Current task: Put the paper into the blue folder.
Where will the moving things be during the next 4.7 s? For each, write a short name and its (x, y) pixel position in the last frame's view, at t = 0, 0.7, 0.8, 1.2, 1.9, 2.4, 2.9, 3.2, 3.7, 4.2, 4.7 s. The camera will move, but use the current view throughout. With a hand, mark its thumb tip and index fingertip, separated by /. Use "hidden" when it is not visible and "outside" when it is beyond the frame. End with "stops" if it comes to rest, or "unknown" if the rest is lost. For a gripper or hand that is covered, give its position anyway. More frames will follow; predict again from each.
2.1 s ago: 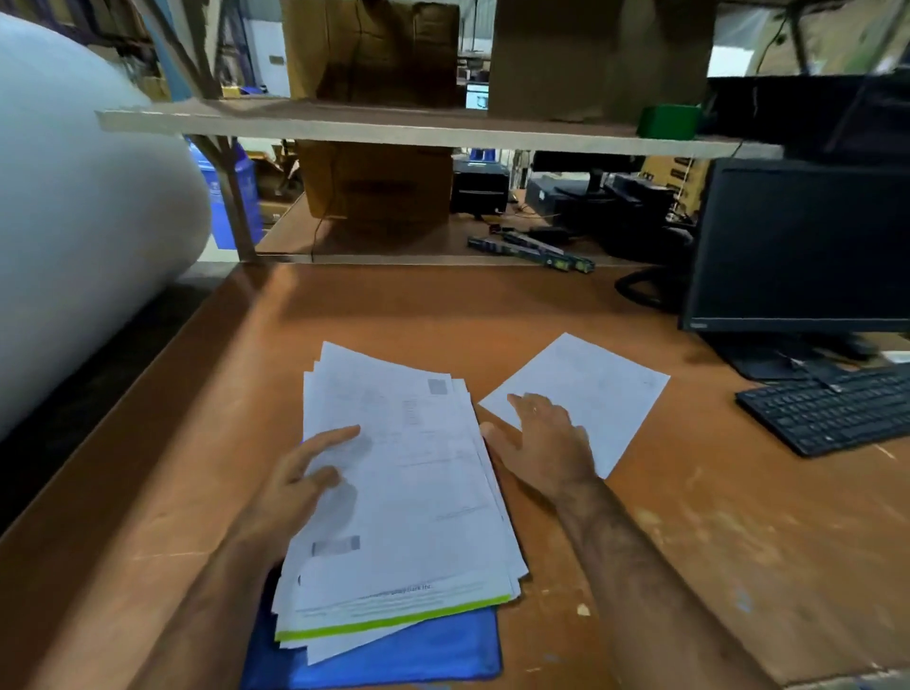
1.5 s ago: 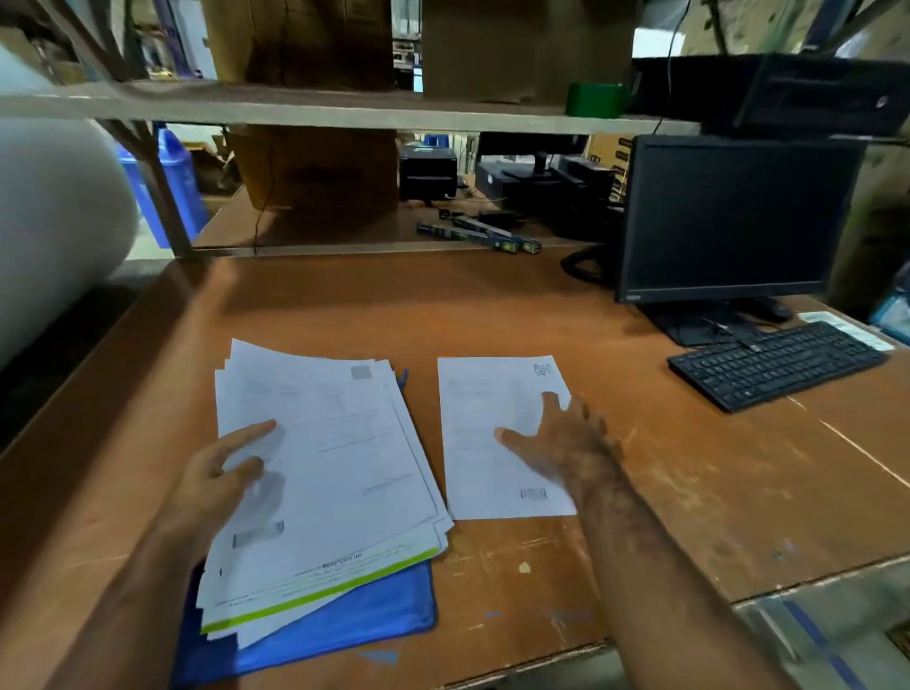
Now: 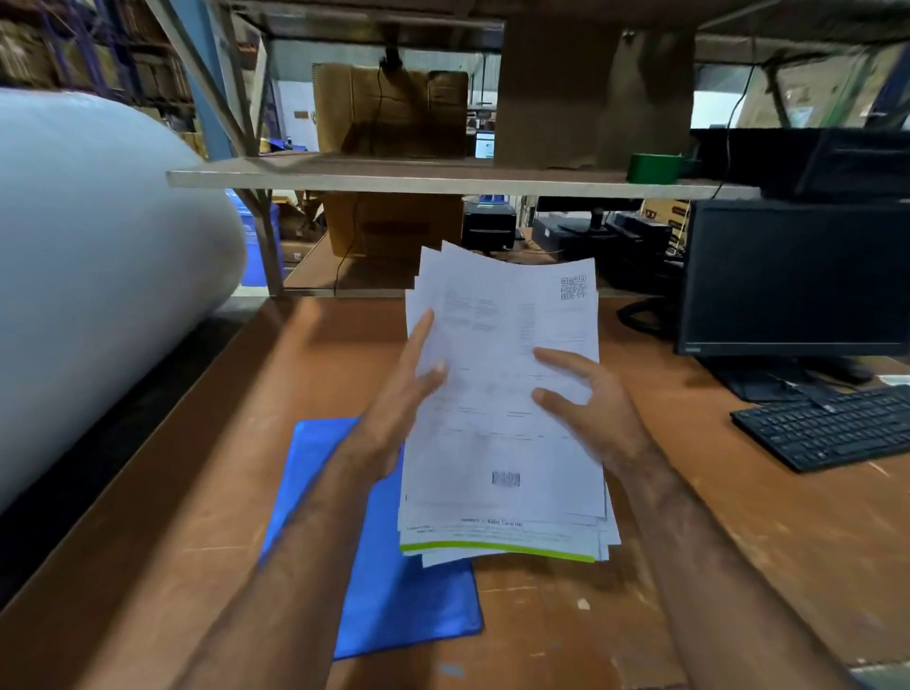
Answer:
stack of white printed papers: (503, 405) (539, 379) (544, 379) (567, 344) (498, 367) (507, 369) (520, 371) (505, 369) (495, 365) (496, 380) (491, 388)
blue zip folder: (373, 541) (373, 541) (373, 541) (310, 534) (270, 519) stops
left hand: (452, 376)/(438, 315) (486, 425)/(478, 380) (491, 421)/(478, 394) (430, 510)/(408, 459) (446, 362)/(432, 341) (453, 395)/(450, 374) (458, 418)/(460, 398) (444, 429)/(443, 403) (450, 412)/(439, 396) (452, 394)/(443, 374) (455, 396)/(442, 376)
right hand: (535, 394)/(536, 355) (575, 404)/(582, 381) (577, 397)/(587, 378) (578, 382)/(591, 365) (529, 397)/(541, 376) (533, 412)/(547, 390) (540, 435)/(555, 404) (533, 446)/(547, 423) (540, 442)/(548, 416) (536, 457)/(548, 438) (494, 302)/(501, 232)

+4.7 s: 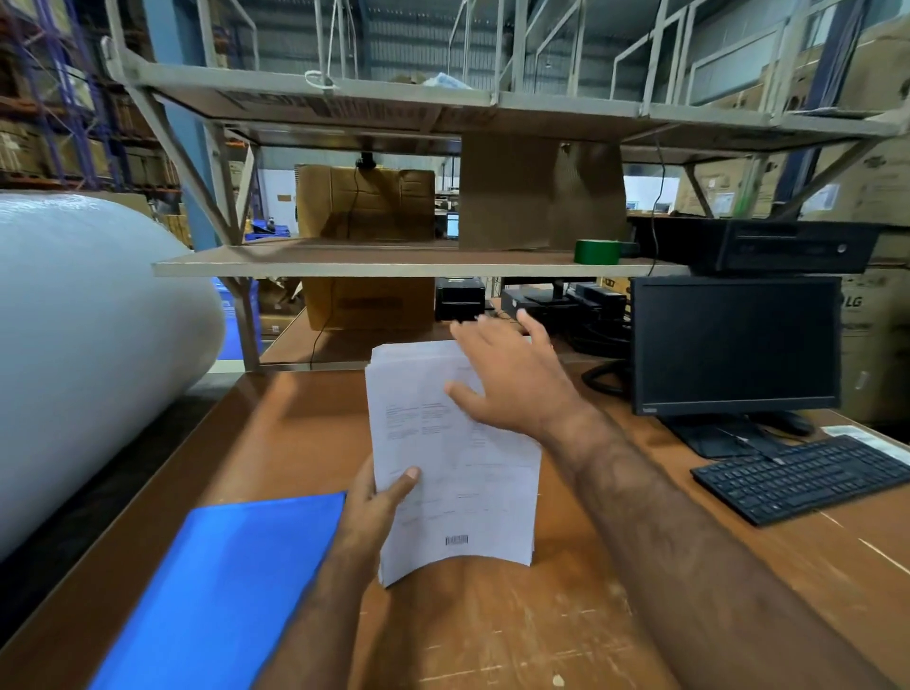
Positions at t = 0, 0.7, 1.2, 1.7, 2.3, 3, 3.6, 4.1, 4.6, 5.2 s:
stack of white printed papers: (455, 458) (456, 463) (450, 471) (455, 456) (457, 431) (463, 431) (463, 431) (454, 457) (459, 512) (456, 506)
left hand: (422, 468)/(410, 448) (417, 454)/(413, 435) (419, 457)/(411, 443) (420, 452)/(409, 429) (409, 444)/(407, 431) (417, 510)/(414, 474) (420, 519)/(414, 481) (388, 538)/(406, 470) (411, 505)/(401, 469) (417, 507)/(395, 455)
right hand: (453, 378)/(457, 317) (443, 392)/(432, 344) (383, 419)/(377, 345) (508, 464)/(513, 431) (505, 469)/(516, 453) (509, 497)/(522, 486) (510, 497)/(525, 482) (513, 484)/(505, 459) (502, 501)/(503, 474) (497, 489)/(524, 431)

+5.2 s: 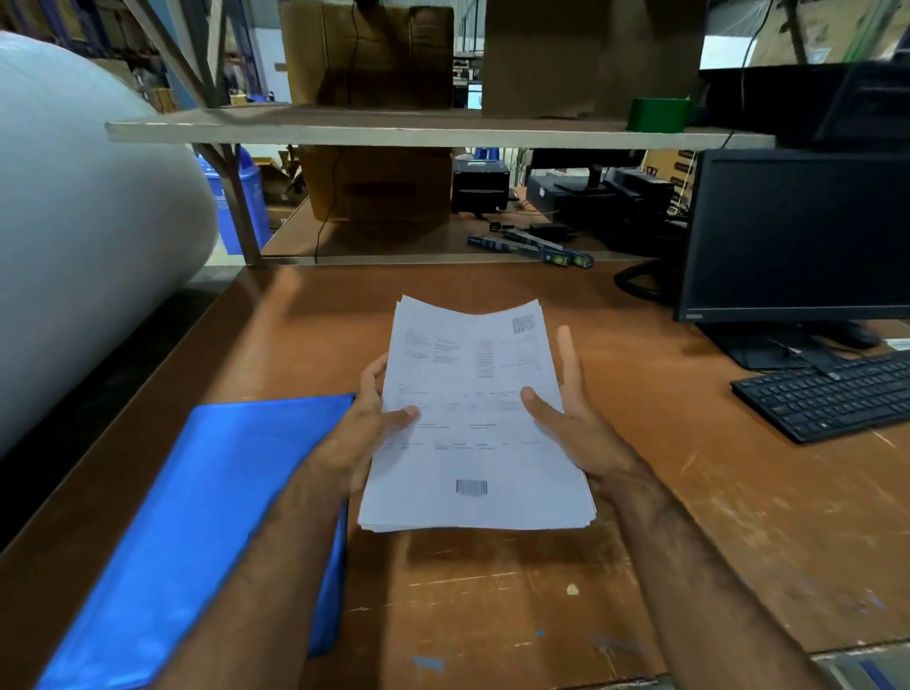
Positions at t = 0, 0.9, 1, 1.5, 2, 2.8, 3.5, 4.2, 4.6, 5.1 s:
stack of white printed papers: (471, 415) (470, 419) (469, 424) (464, 384) (471, 398) (516, 387) (557, 368) (554, 371) (533, 393) (505, 423)
blue zip folder: (225, 524) (225, 524) (225, 524) (225, 524) (225, 524) (257, 514) (294, 462) (325, 473) (341, 476) (350, 481)
left hand: (427, 416)/(403, 359) (416, 420)/(413, 357) (417, 424)/(420, 361) (435, 405)/(428, 344) (420, 412)/(410, 342) (378, 475)/(350, 468) (382, 398)/(373, 417) (392, 415)/(395, 426) (386, 403)/(392, 406) (401, 413)/(406, 401)
right hand: (517, 400)/(552, 337) (512, 427)/(513, 363) (511, 420)/(507, 370) (507, 412)/(509, 356) (519, 399)/(512, 355) (547, 401)/(560, 353) (584, 386)/(608, 344) (582, 390)/(607, 351) (555, 411)/(576, 372) (528, 435)/(546, 391)

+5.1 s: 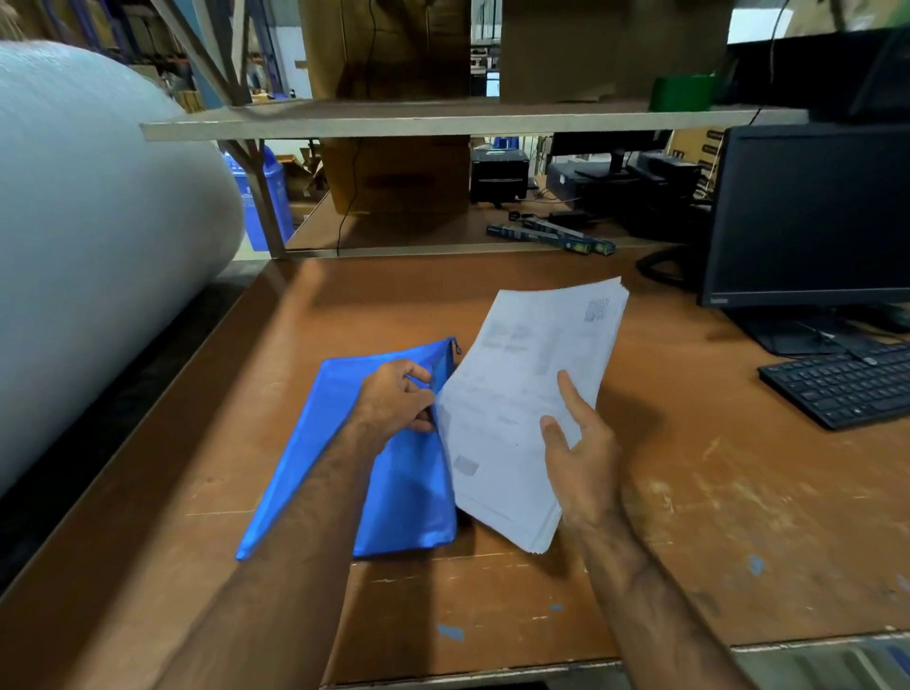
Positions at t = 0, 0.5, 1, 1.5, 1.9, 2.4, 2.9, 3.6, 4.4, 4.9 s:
stack of white printed papers: (523, 405) (514, 433) (518, 428) (509, 421) (510, 420) (512, 429) (508, 430) (499, 444) (464, 311) (395, 294)
blue zip folder: (373, 458) (352, 447) (352, 450) (354, 436) (355, 435) (353, 449) (357, 432) (357, 434) (463, 394) (441, 409)
left hand: (421, 397)/(425, 385) (429, 407)/(454, 388) (431, 402)/(437, 406) (429, 389)/(439, 354) (433, 393)/(439, 358) (432, 403)/(436, 384) (446, 403)/(453, 347) (447, 398)/(459, 343) (411, 297)/(421, 261) (387, 307)/(390, 280)
right hand: (546, 417)/(564, 374) (548, 445)/(535, 411) (556, 431)/(539, 399) (553, 432)/(527, 400) (552, 436)/(527, 407) (553, 441)/(529, 411) (544, 441)/(521, 413) (533, 430)/(505, 394) (429, 268)/(419, 263) (400, 303)/(395, 283)

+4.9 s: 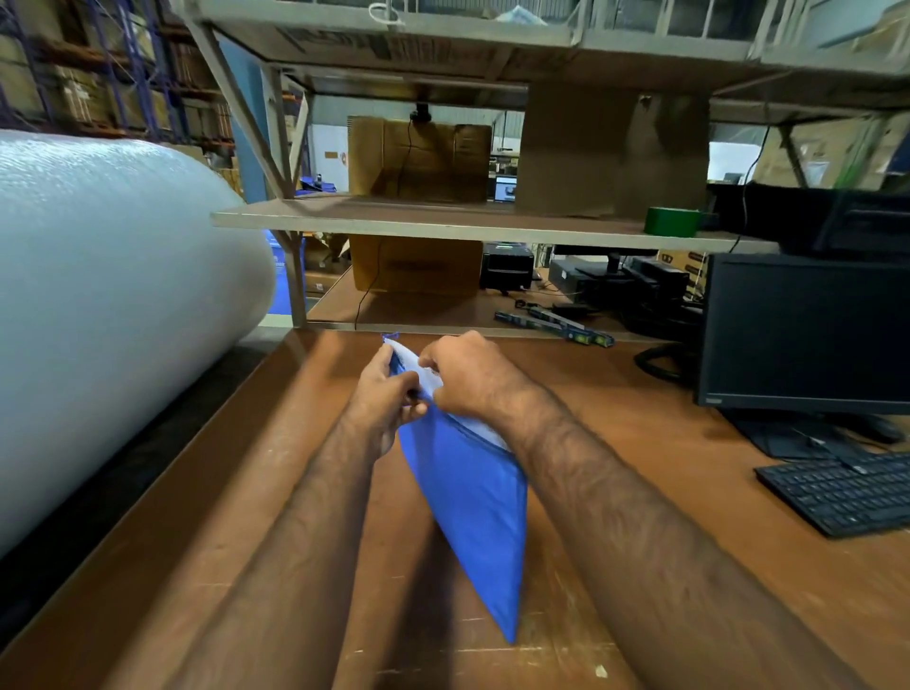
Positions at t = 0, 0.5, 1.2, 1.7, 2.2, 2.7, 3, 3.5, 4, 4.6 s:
blue zip folder: (469, 491) (467, 492) (430, 564) (432, 572) (428, 574) (427, 579) (433, 568) (431, 552) (435, 531) (436, 507)
left hand: (415, 388)/(420, 364) (398, 385)/(410, 363) (467, 457)/(459, 437) (462, 464)/(445, 444) (462, 468)/(451, 446) (481, 477)/(475, 448) (486, 469)/(489, 442) (477, 484)/(487, 459) (493, 487)/(497, 465) (504, 522)/(515, 498)
right hand: (432, 387)/(427, 368) (423, 402)/(409, 378) (518, 501)/(514, 504) (487, 464)/(482, 464) (477, 458)/(483, 452) (485, 452)/(476, 442) (494, 441)/(498, 441) (506, 495)/(505, 491) (521, 539)/(515, 536) (529, 536)/(524, 535)

